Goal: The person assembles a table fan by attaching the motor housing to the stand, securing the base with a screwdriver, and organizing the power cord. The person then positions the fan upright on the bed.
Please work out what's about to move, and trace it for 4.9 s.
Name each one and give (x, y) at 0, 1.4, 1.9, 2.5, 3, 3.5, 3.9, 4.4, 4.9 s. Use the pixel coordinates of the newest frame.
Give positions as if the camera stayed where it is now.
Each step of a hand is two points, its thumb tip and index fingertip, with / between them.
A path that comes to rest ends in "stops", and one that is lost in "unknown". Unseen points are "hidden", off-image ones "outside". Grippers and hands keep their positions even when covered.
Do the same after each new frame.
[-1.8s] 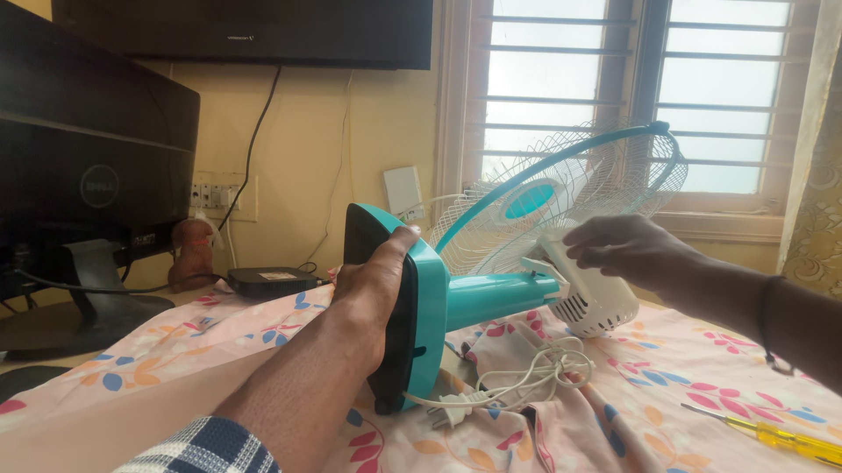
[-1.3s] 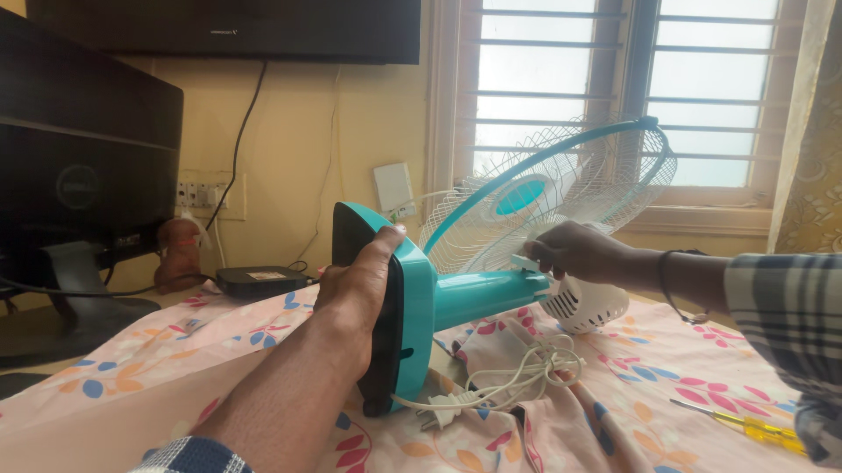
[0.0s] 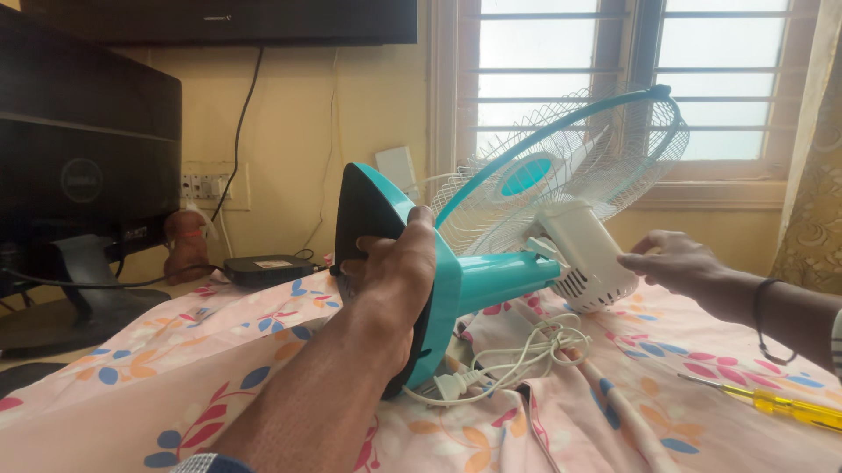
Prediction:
teal and white table fan: (529, 256) (535, 254) (535, 255) (532, 253) (532, 256) (539, 253) (544, 243) (569, 271) (559, 262)
left hand: (418, 214)/(355, 245) (453, 248)/(417, 263) (448, 256)/(394, 239) (424, 258)/(378, 240) (426, 261)/(379, 232) (412, 266)/(372, 230) (397, 254)/(387, 240) (390, 272)/(373, 249) (415, 244)/(386, 186)
right hand: (617, 257)/(630, 260) (623, 254)/(618, 269) (601, 276)/(592, 279) (595, 279)/(613, 283) (596, 290)/(586, 288) (601, 279)/(599, 289) (612, 255)/(619, 269) (660, 303)/(647, 307) (653, 306)/(667, 301)

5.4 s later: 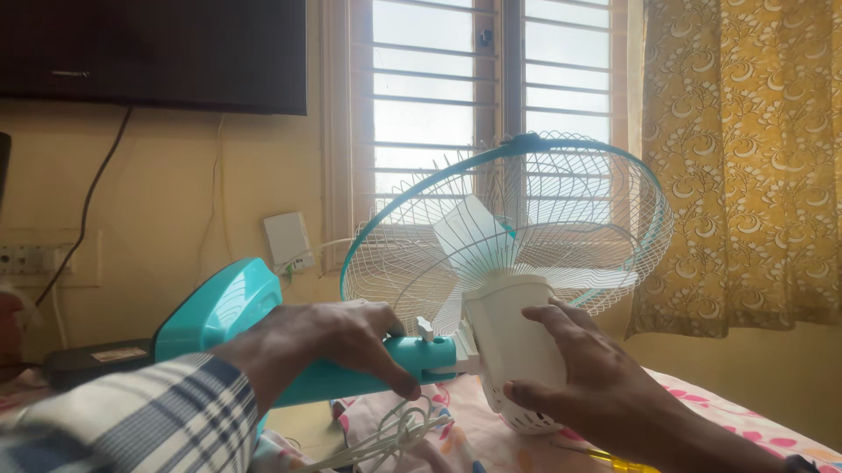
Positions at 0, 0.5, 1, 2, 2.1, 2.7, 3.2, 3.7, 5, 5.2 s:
teal and white table fan: (445, 335) (444, 334) (443, 348) (430, 339) (431, 340) (443, 348) (441, 349) (435, 320) (343, 220) (331, 218)
left hand: (405, 398)/(392, 354) (418, 405)/(392, 360) (423, 416)/(393, 371) (416, 415)/(386, 373) (416, 413)/(387, 371) (410, 412)/(394, 369) (406, 420)/(383, 376) (407, 395)/(383, 359) (396, 275)/(340, 265) (386, 275)/(329, 266)
right hand: (513, 389)/(536, 312) (479, 352)/(461, 304) (441, 371)/(421, 351) (444, 359)/(408, 338) (439, 358)/(406, 333) (479, 347)/(492, 342) (534, 353)/(529, 364) (533, 324)/(527, 333) (428, 140)/(440, 114) (416, 132)/(430, 96)

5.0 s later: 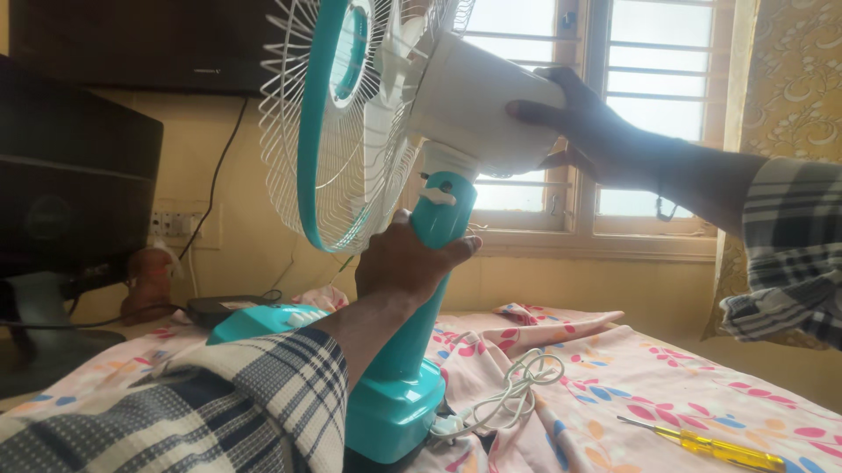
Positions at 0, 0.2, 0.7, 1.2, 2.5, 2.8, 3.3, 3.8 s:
teal and white table fan: (428, 191) (417, 188) (363, 182) (347, 195) (352, 207) (350, 202) (358, 202) (351, 203)
white power cord with plug: (517, 388) (517, 388) (517, 388) (517, 388) (571, 376) (556, 393) (539, 374) (539, 374)
left hand: (479, 244)/(422, 234) (470, 244)/(412, 234) (419, 234)/(371, 233) (408, 241)/(360, 239) (412, 237)/(360, 244) (407, 231)/(354, 243) (413, 266)/(370, 258) (396, 292)/(390, 305)
right hand: (516, 109)/(525, 82) (505, 101)/(517, 63) (446, 130)/(474, 46) (382, 332)/(404, 283) (474, 412)/(473, 376) (485, 364)/(488, 323) (416, 373)/(438, 310) (366, 380)/(397, 341)

